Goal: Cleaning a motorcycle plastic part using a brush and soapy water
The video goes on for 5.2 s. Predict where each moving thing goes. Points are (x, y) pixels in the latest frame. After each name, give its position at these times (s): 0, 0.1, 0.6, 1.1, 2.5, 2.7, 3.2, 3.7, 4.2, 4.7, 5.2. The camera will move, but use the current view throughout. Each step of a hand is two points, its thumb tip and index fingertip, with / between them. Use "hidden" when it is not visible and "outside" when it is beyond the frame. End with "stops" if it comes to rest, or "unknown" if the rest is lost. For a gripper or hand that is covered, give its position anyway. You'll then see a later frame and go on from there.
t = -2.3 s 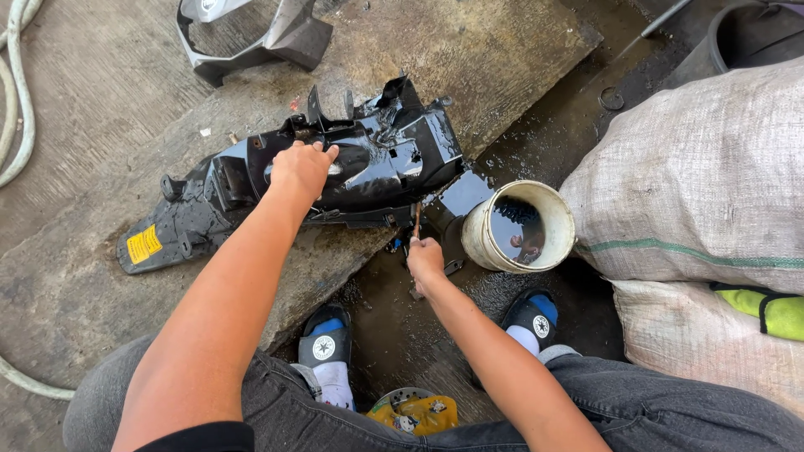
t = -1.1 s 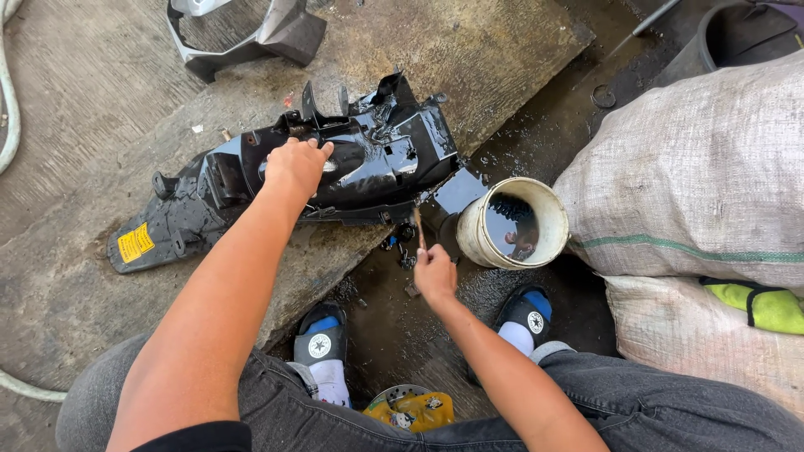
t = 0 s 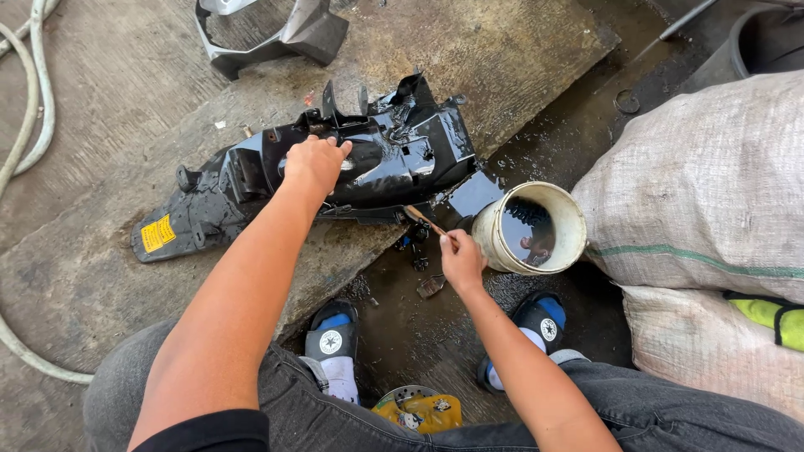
black plastic motorcycle fender with yellow label: (314, 171) (315, 170) (311, 171) (314, 174) (307, 172) (312, 171) (324, 164) (336, 149) (381, 137) (387, 120) (386, 121)
orange toothbrush: (430, 225) (410, 227) (384, 222) (373, 220) (399, 148) (406, 172) (386, 198) (392, 188) (494, 121) (554, 224) (545, 217)
left hand: (324, 189)/(345, 145) (325, 189)/(344, 145) (323, 188)/(345, 145) (324, 185)/(346, 146) (385, 174)/(388, 166) (391, 176)/(391, 176) (272, 189)/(283, 150) (312, 161)/(300, 128) (340, 130)/(325, 100) (353, 132)/(310, 73) (351, 153)/(309, 89)
right hand: (442, 239)/(443, 238) (424, 239)/(427, 238) (403, 231)/(407, 228) (392, 225)/(399, 223) (357, 195)/(365, 188) (372, 191)/(371, 194) (380, 234)/(386, 213) (403, 196)/(402, 192) (494, 144)/(504, 131) (570, 224)/(575, 219) (572, 206)/(580, 206)

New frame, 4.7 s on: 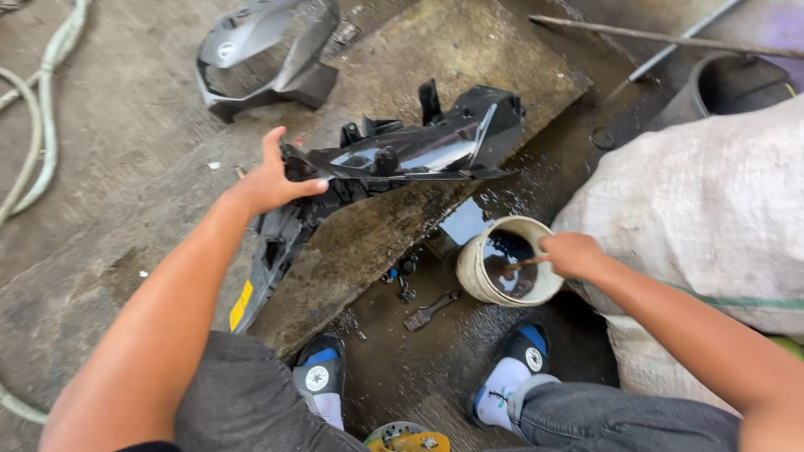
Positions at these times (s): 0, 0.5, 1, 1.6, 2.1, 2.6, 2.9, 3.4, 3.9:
orange toothbrush: (530, 261) (520, 255) (425, 155) (409, 174) (401, 163) (417, 168) (409, 173) (406, 168) (402, 180)
left hand: (324, 183)/(285, 129) (324, 202)/(284, 144) (325, 209)/(287, 151) (323, 208)/(283, 147) (322, 206)/(282, 145) (322, 206)/(282, 145) (320, 204)/(281, 144) (318, 202)/(281, 142) (304, 174)/(282, 145)
right hand: (545, 261)/(550, 255) (543, 244)/(552, 244) (456, 156)/(455, 150) (436, 169)/(437, 164) (430, 162)/(430, 158) (446, 165)/(447, 160) (438, 170)/(437, 167) (435, 164)/(435, 160) (429, 165)/(433, 161)

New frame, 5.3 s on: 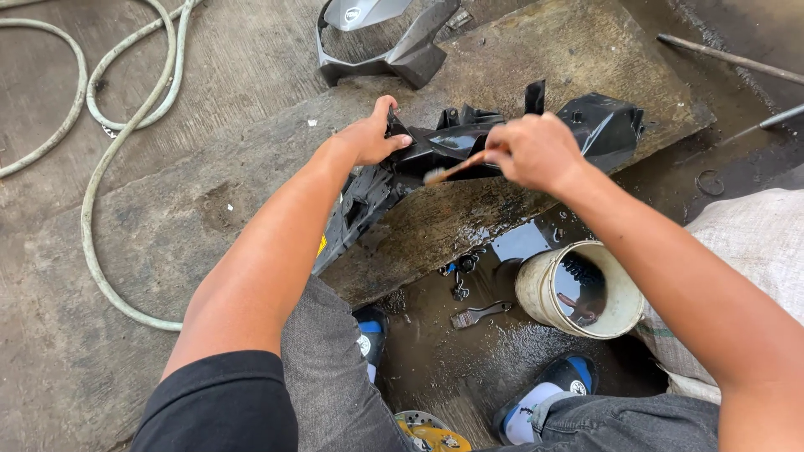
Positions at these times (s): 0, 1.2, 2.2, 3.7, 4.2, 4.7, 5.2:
black plastic motorcycle fender with yellow label: (446, 153) (444, 156) (462, 190) (491, 169) (481, 169) (452, 178) (446, 178)
orange toothbrush: (460, 166) (474, 164) (614, 202) (646, 181) (590, 199) (598, 211) (604, 294)
left hand: (408, 138)/(395, 110) (410, 151)/(398, 120) (405, 162)/(414, 154) (499, 120)/(488, 109) (487, 140)/(475, 139) (454, 133)/(449, 134) (446, 141)/(440, 137)
right hand: (488, 154)/(495, 153) (511, 158)/(513, 154) (622, 238)/(626, 229) (625, 244)/(630, 229) (584, 262)/(619, 222) (598, 248)/(625, 238) (632, 305)/(640, 313)

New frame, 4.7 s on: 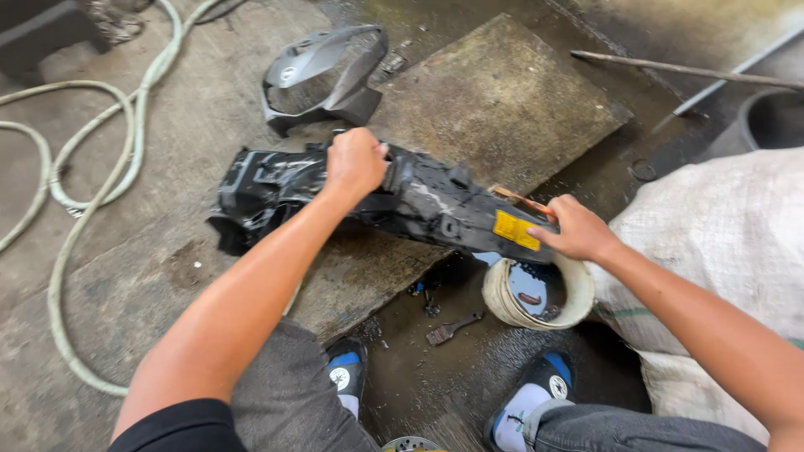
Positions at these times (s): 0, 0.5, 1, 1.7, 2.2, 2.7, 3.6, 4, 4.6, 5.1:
orange toothbrush: (525, 202) (556, 278) (570, 259) (381, 202) (382, 194) (398, 197) (392, 193) (398, 184) (392, 183) (402, 188)
left hand: (381, 154)/(377, 155) (373, 161)/(368, 159) (370, 158)/(373, 161) (372, 161)/(379, 163) (373, 162)/(376, 177) (372, 160)/(372, 178) (377, 162)/(383, 163) (378, 163)/(383, 161) (377, 163)/(376, 179) (378, 164)/(380, 175)
right hand: (531, 234)/(554, 222) (581, 283)/(590, 289) (609, 252)/(596, 253) (369, 240)/(380, 209) (374, 235)/(379, 211) (392, 241)/(397, 216) (383, 235)/(390, 210) (391, 227)/(399, 200) (380, 219)/(384, 196) (397, 224)/(399, 202)

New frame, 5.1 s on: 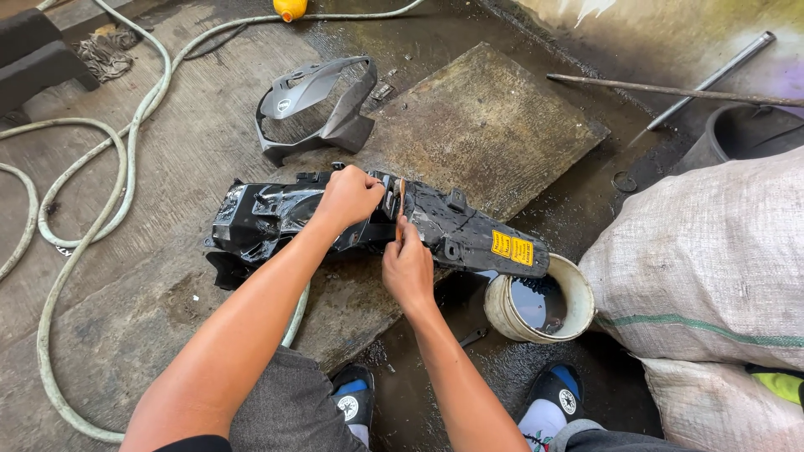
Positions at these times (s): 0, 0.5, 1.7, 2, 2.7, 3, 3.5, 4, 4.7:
orange toothbrush: (401, 211) (391, 212) (391, 233) (390, 236) (396, 220) (397, 216) (405, 206) (412, 199) (420, 196)
right hand: (398, 246)/(398, 224) (388, 254)/(385, 230) (386, 278)/(388, 254) (384, 286)/(387, 258) (403, 261)/(400, 236) (396, 248)/(399, 227) (410, 241)/(405, 218) (447, 218)/(428, 208) (457, 204)/(435, 203)

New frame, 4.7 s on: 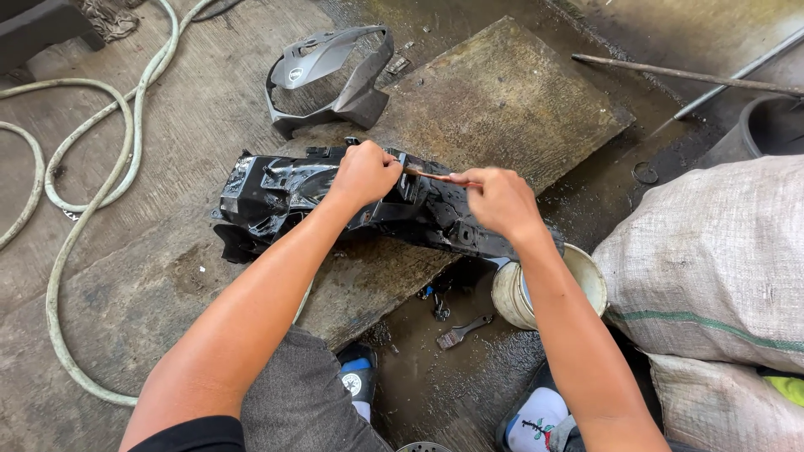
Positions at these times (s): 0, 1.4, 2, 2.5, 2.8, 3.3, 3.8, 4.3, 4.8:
orange toothbrush: (440, 177) (415, 209) (403, 209) (410, 205) (408, 212) (432, 218) (416, 218) (416, 210) (428, 174)
right hand: (478, 188)/(455, 185) (420, 245)/(416, 229) (443, 213)/(429, 214) (450, 210)/(439, 210) (446, 218)/(438, 215) (439, 254)/(434, 244) (415, 258)/(413, 255) (413, 247)/(412, 244) (443, 190)/(438, 184)

